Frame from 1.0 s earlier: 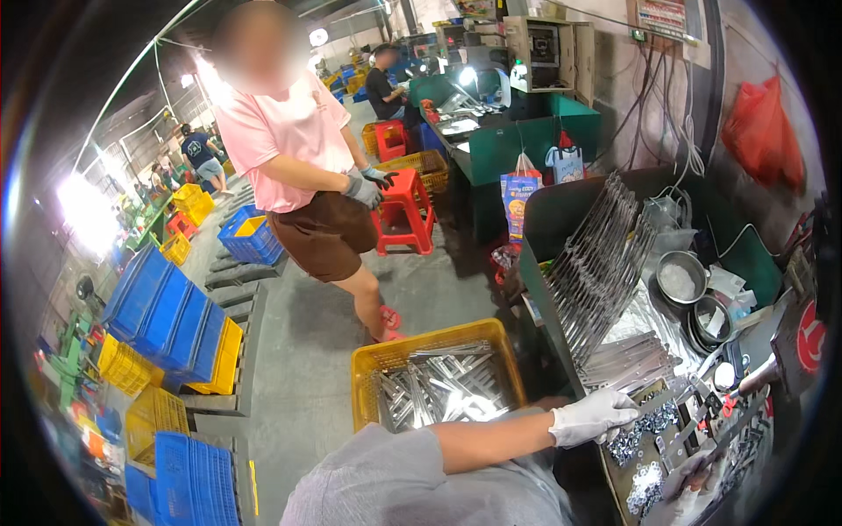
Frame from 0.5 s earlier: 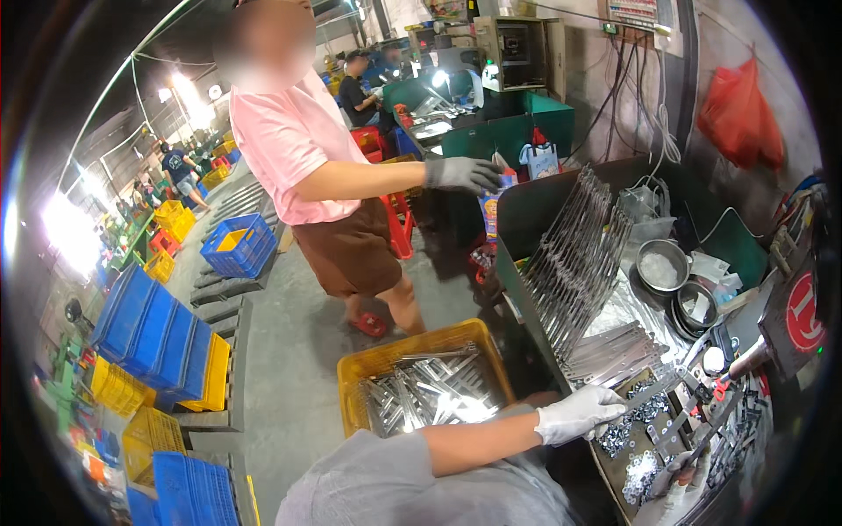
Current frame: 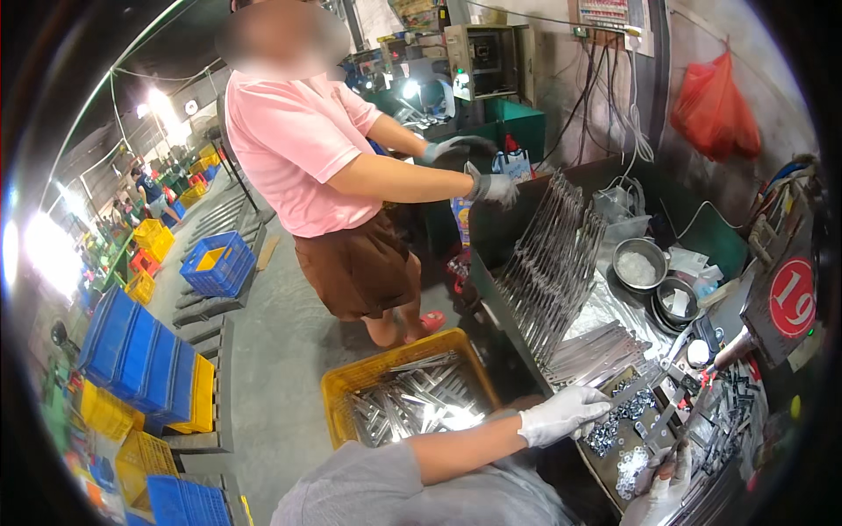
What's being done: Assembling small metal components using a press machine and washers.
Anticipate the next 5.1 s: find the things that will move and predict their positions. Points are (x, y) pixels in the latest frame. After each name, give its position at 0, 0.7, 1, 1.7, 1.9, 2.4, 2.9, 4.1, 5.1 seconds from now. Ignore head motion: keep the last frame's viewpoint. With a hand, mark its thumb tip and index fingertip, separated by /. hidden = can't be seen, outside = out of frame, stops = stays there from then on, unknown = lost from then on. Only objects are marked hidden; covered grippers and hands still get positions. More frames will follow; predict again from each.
metal hinge arm assembly: (679, 434) (668, 433) (667, 432) (665, 434) (663, 433) (663, 435) (659, 433) stops
right hand: (669, 454)/(678, 447) (672, 456)/(673, 434) (671, 462)/(670, 438) (669, 465)/(671, 439) (666, 465)/(670, 438) (662, 466)/(669, 439) (664, 465)/(664, 441) (664, 464)/(666, 439) (647, 472)/(658, 449)

